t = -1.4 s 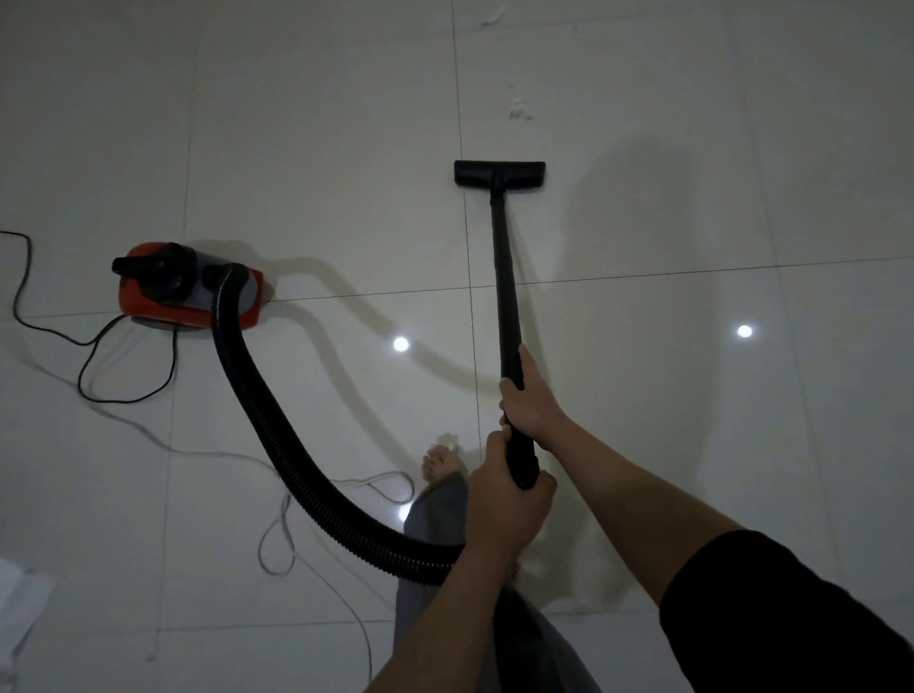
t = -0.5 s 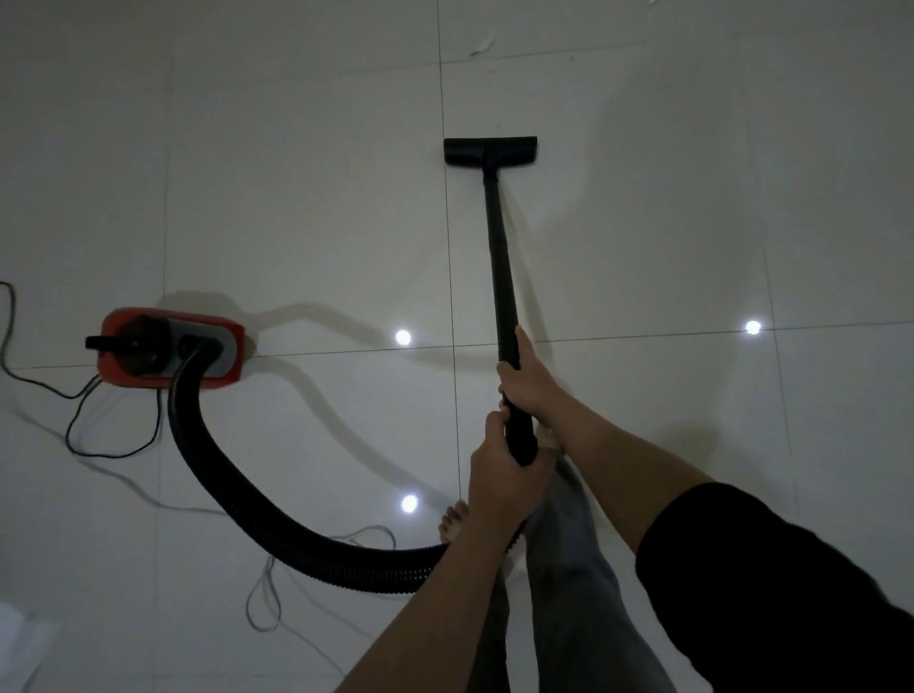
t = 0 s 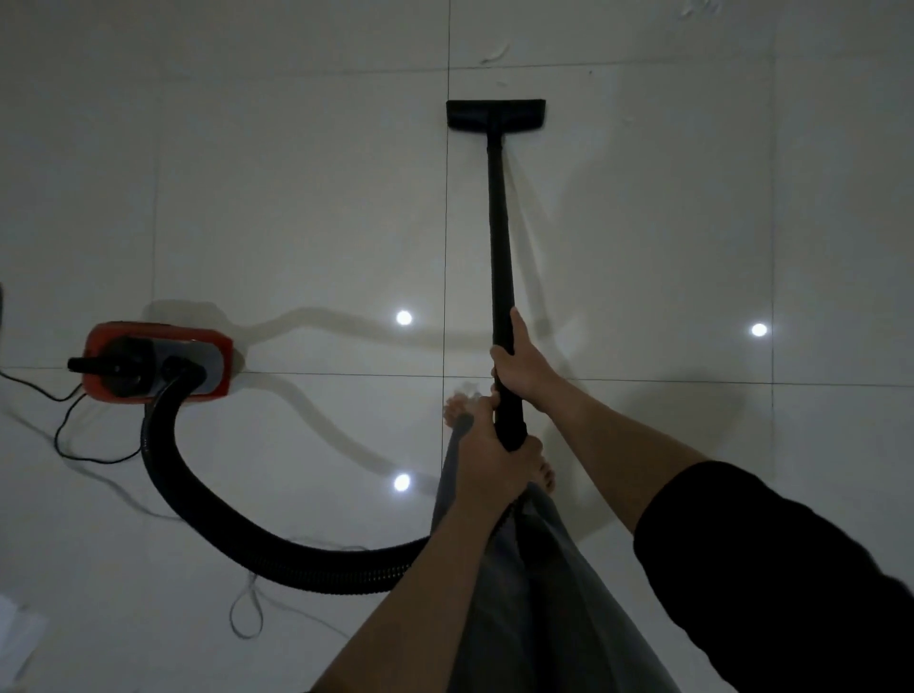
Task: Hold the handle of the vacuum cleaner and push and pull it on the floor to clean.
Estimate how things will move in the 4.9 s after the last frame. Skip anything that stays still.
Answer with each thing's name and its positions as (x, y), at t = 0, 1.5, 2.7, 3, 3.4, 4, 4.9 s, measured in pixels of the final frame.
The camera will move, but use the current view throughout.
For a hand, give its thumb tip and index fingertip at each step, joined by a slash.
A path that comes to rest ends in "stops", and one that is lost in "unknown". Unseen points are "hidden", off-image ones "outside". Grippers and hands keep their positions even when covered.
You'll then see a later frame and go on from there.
vacuum cleaner with black wand and floor nozzle: (500, 246) outside outside outside outside outside outside
left hand: (529, 436)/(513, 407) (556, 146)/(531, 129) (548, 17)/outside outside outside outside (507, 30)/(493, 5)
right hand: (494, 349)/(512, 307) (515, 98)/(531, 71) outside outside outside outside outside

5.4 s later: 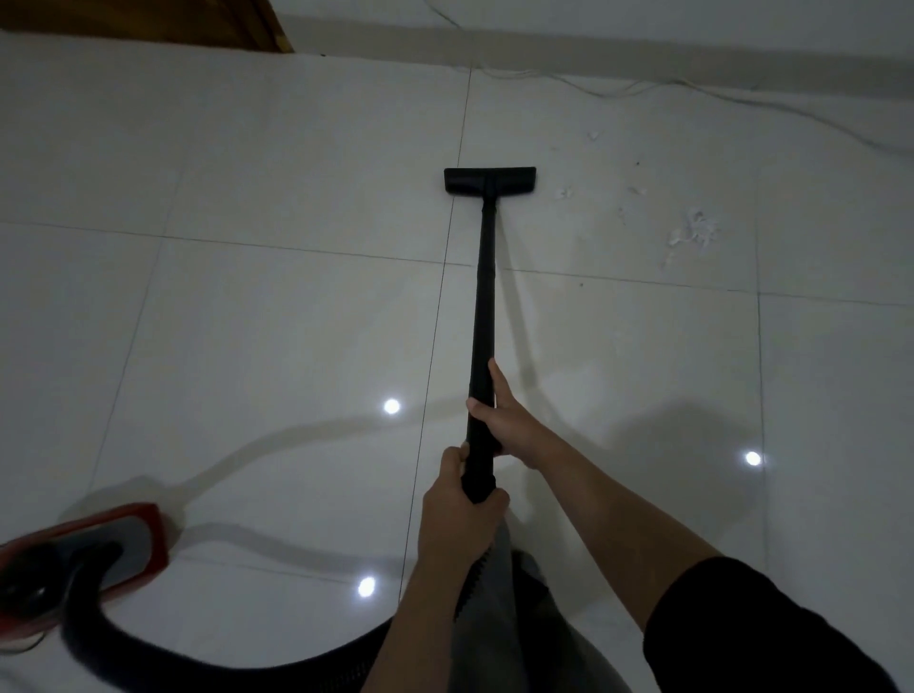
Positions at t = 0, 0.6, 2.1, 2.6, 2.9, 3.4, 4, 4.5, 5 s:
vacuum cleaner with black wand and floor nozzle: (484, 310) (465, 512) outside outside outside outside outside outside (719, 552)
left hand: (501, 487)/(482, 454) outside outside outside outside outside outside outside outside
right hand: (467, 401)/(488, 359) (445, 612)/(473, 546) outside outside outside outside outside outside (681, 669)/(689, 592)

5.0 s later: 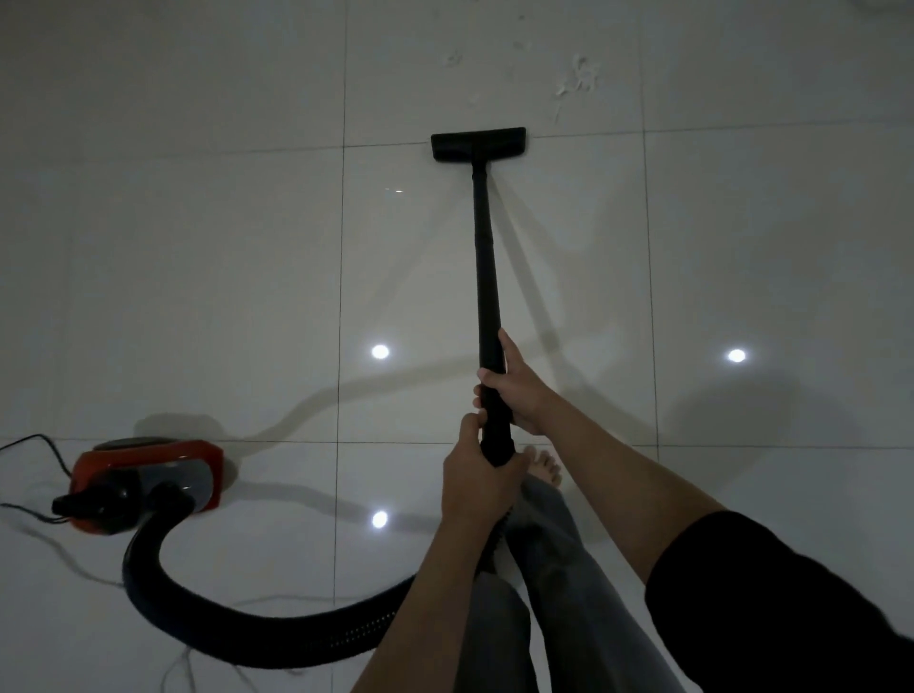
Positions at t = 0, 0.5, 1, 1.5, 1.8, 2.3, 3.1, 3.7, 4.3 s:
vacuum cleaner with black wand and floor nozzle: (486, 269) (468, 168) (452, 87) (456, 28) outside outside outside outside (447, 4)
left hand: (523, 451)/(502, 425) (495, 336)/(474, 307) (476, 227)/(460, 210) (475, 175)/(457, 146) (484, 134)/(466, 115) (480, 93)/(464, 77) (453, 58)/(440, 43) (457, 58)/(439, 34) (464, 149)/(440, 134)
right hand: (476, 376)/(496, 331) (459, 277)/(482, 239) (444, 197)/(468, 165) (444, 146)/(466, 116) (451, 110)/(472, 82) (451, 71)/(470, 44) (432, 33)/(453, 6) (431, 41)/(452, 13) (437, 118)/(456, 88)

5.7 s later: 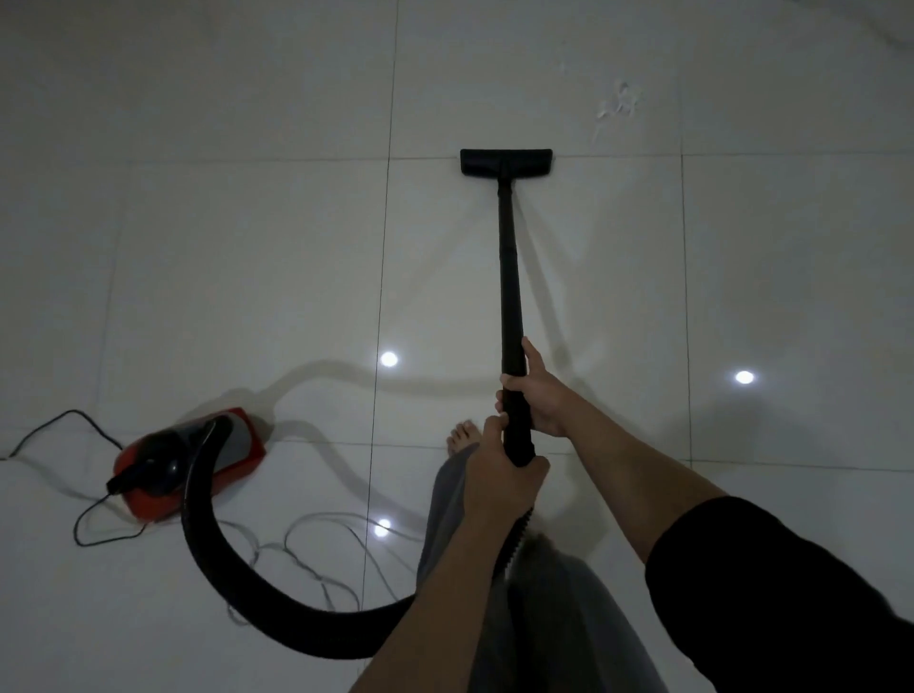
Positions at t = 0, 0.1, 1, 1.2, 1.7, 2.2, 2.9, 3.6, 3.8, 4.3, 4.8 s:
vacuum cleaner with black wand and floor nozzle: (510, 281) (516, 309) (504, 561) (502, 615) (574, 643) (690, 581) (720, 366) (714, 191) (718, 152) (694, 81) (673, 37)
left hand: (540, 458)/(517, 423) (545, 488)/(523, 451) outside outside outside outside (798, 577)/(774, 543) (790, 346)/(764, 325) (795, 306)/(770, 286) (750, 227)/(733, 204) (728, 163)/(693, 159)
right hand: (498, 385)/(517, 340) (502, 410)/(522, 362) (488, 650)/(512, 580) outside/(514, 629) outside/(578, 643) (668, 659)/(676, 594) (699, 461)/(706, 414) (688, 301)/(696, 267) (692, 266)/(699, 233) (672, 196)/(681, 167) (652, 155)/(662, 125)

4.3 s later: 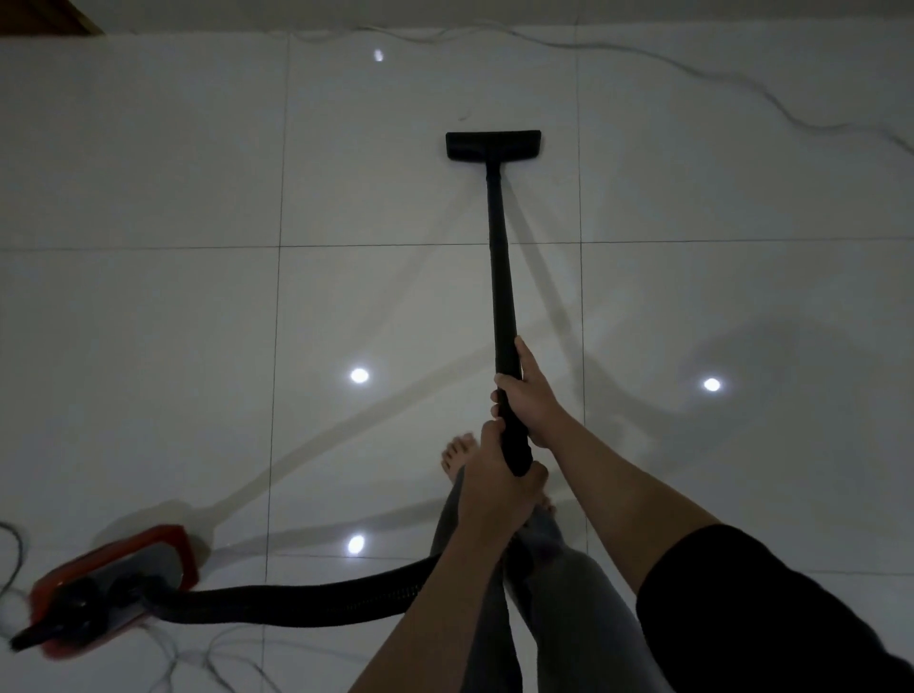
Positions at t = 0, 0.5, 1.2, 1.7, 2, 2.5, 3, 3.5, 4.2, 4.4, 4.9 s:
vacuum cleaner with black wand and floor nozzle: (501, 276) (494, 208) (497, 99) (495, 90) (495, 116) (496, 220) (517, 341) (539, 427) (534, 486) (533, 484) (518, 537)
left hand: (536, 467)/(521, 438) (527, 379)/(505, 357) (509, 253)/(492, 232) (511, 241)/(491, 218) (513, 267)/(496, 244) (520, 381)/(501, 360) (547, 536)/(536, 506) (574, 645)/(566, 622) outside outside outside
right hand: (495, 382)/(513, 339) (486, 322)/(503, 281) (483, 208)/(499, 174) (484, 198)/(500, 164) (485, 222)/(503, 187) (485, 325)/(505, 284) (508, 437)/(525, 388) (528, 519)/(544, 464) (517, 576)/(539, 522) (521, 575)/(543, 521) (510, 621)/(531, 564)

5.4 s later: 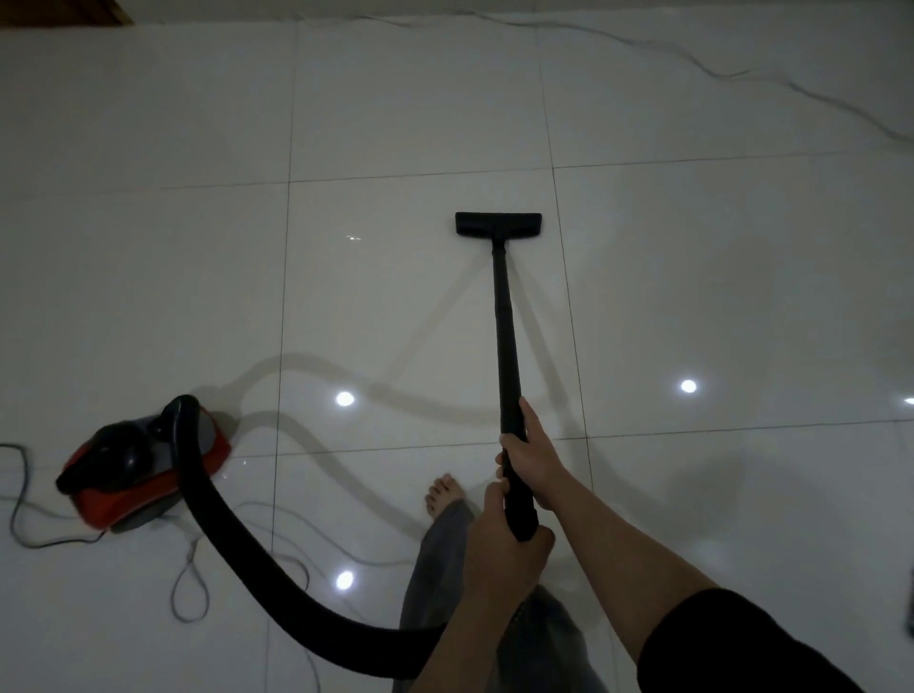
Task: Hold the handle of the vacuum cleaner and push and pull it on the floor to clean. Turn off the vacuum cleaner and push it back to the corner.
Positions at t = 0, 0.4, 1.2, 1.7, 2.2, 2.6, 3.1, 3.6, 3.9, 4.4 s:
vacuum cleaner with black wand and floor nozzle: (506, 346) (488, 483) outside (58, 647) outside outside outside outside outside outside
left hand: (542, 528)/(527, 496) outside outside outside outside outside outside outside outside outside
right hand: (502, 443)/(517, 399) (473, 575)/(490, 512) outside/(253, 668) outside/(130, 624) outside/(31, 593) outside outside outside outside outside

